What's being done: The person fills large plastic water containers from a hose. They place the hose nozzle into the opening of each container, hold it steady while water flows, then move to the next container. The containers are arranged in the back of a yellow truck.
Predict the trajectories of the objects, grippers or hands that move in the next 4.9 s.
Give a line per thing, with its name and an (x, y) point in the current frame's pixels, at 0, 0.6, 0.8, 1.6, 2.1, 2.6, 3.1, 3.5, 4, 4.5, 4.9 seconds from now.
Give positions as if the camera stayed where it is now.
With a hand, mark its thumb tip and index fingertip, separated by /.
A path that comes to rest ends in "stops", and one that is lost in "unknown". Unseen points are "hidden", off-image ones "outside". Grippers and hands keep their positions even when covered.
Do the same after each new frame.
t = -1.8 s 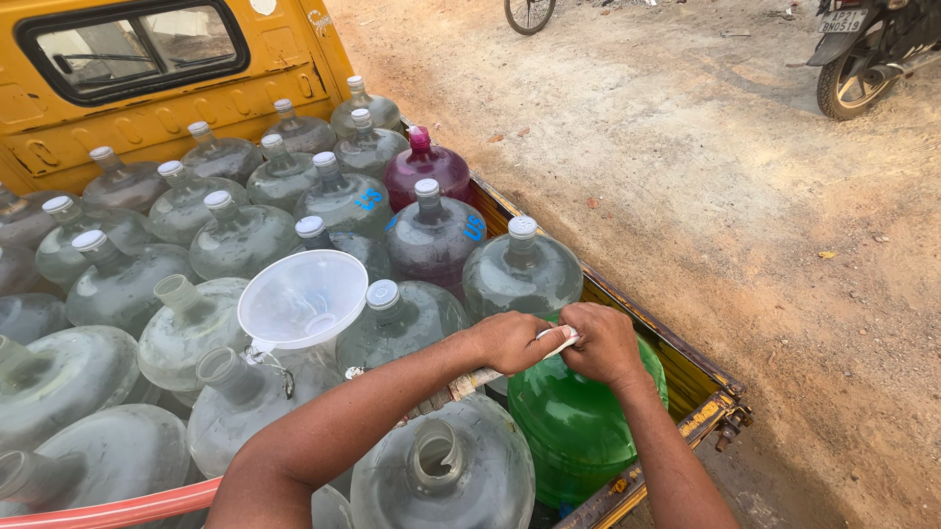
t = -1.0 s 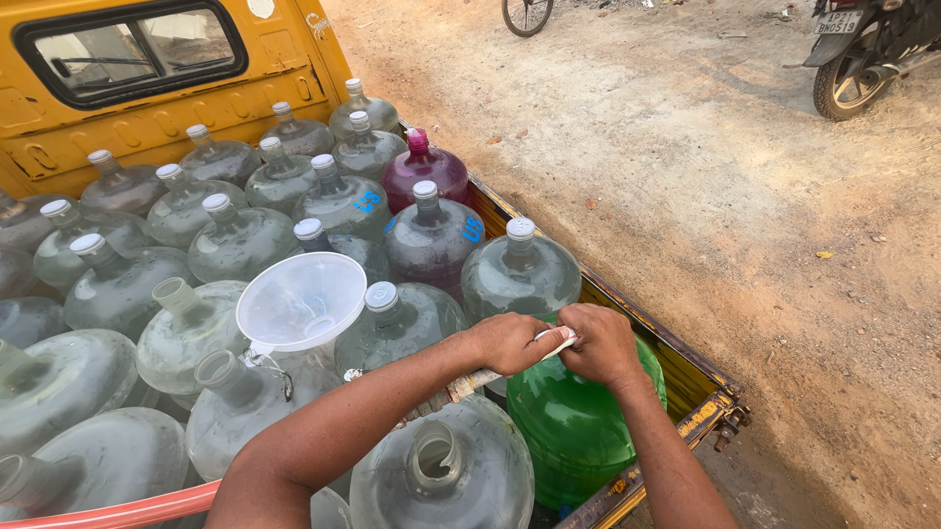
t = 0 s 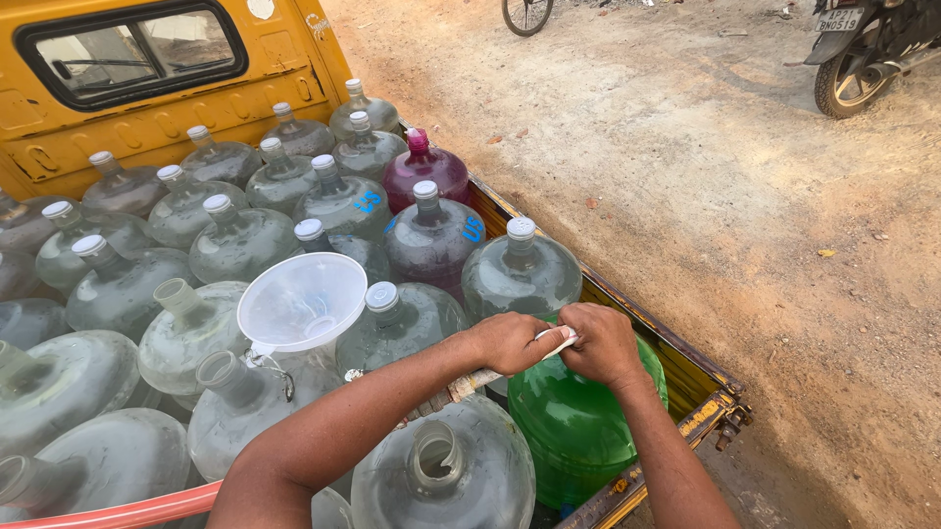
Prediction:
left hand: (568, 336)/(554, 350) (566, 337)/(552, 350) (566, 336)/(552, 350) (566, 336)/(551, 351) (566, 335)/(551, 351) (566, 335)/(549, 352) (566, 335)/(549, 351) (565, 335)/(545, 351) (496, 341)/(474, 340) (430, 384)/(400, 380) (440, 379)/(414, 380)

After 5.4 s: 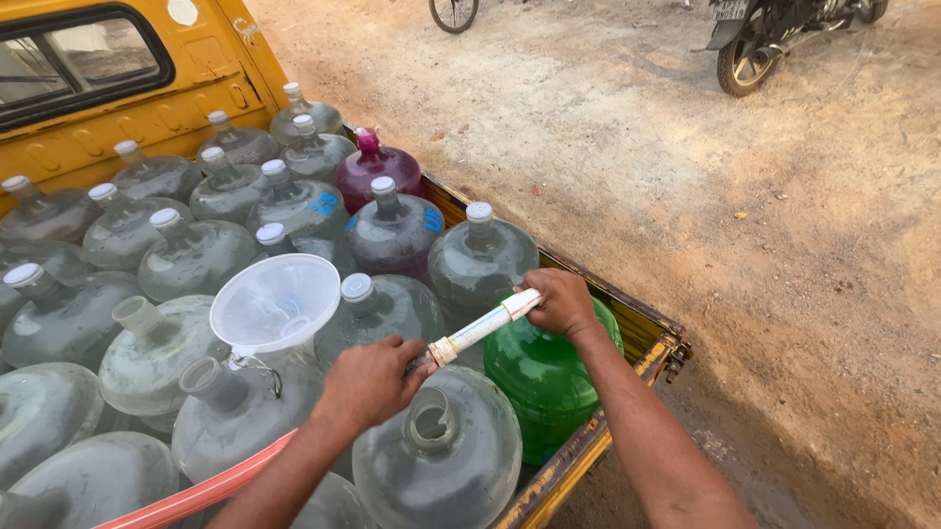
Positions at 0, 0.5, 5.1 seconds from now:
left hand: (432, 367)/(416, 351) (457, 366)/(467, 309) unknown

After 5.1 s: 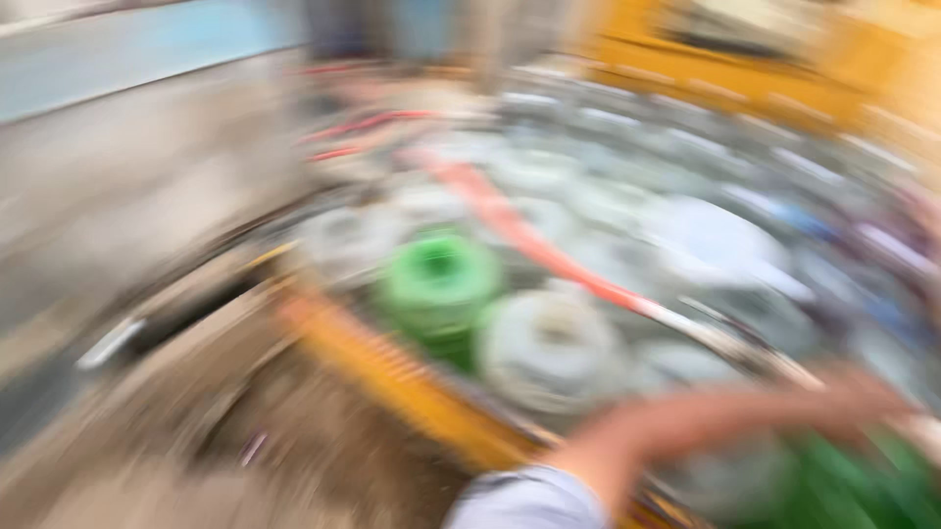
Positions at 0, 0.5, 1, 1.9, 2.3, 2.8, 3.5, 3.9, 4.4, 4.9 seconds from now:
orange hose with white pipe nozzle and valve: hidden (738, 370) (748, 386) (753, 389) (761, 393) stops

